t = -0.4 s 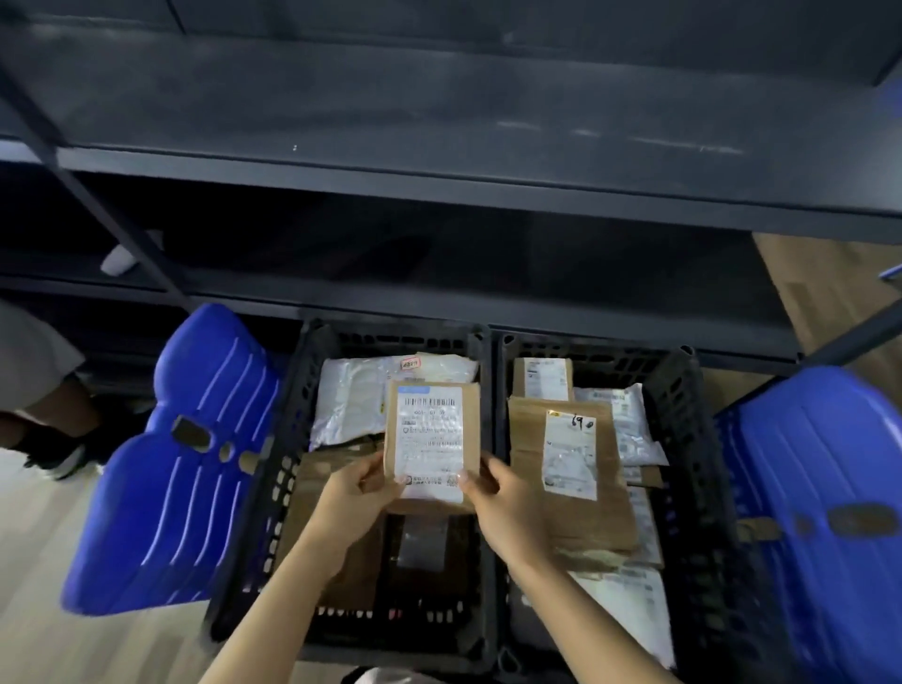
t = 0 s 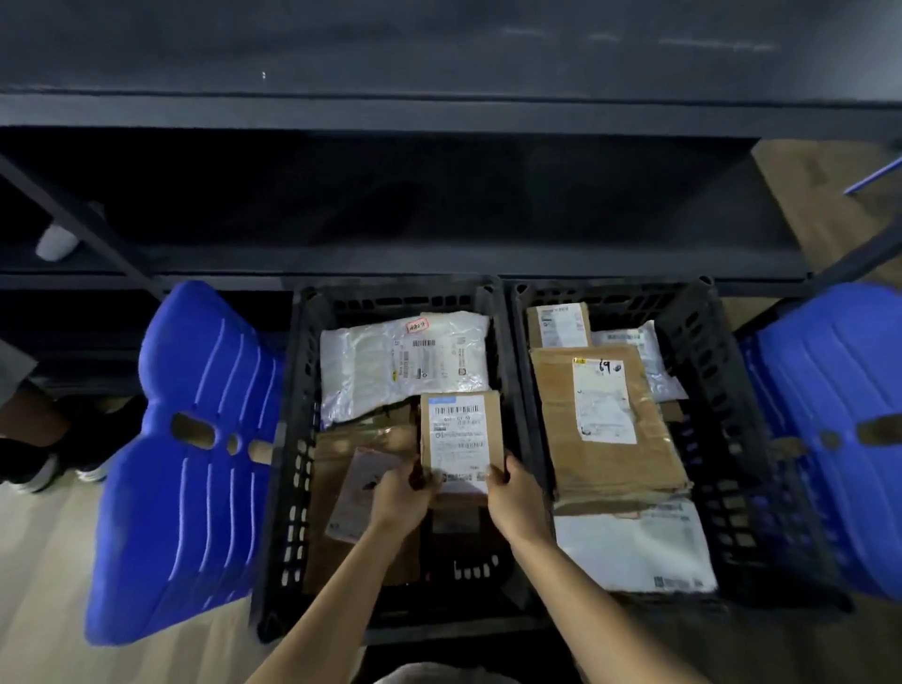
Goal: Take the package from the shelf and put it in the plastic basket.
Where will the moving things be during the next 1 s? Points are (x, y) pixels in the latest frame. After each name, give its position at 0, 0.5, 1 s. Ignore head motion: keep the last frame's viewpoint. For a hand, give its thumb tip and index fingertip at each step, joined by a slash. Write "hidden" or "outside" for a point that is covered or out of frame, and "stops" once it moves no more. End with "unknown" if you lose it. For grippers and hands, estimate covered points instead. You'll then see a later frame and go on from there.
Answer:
left hand: (437, 476)/(432, 475) (427, 489)/(432, 471) (423, 477)/(421, 449)

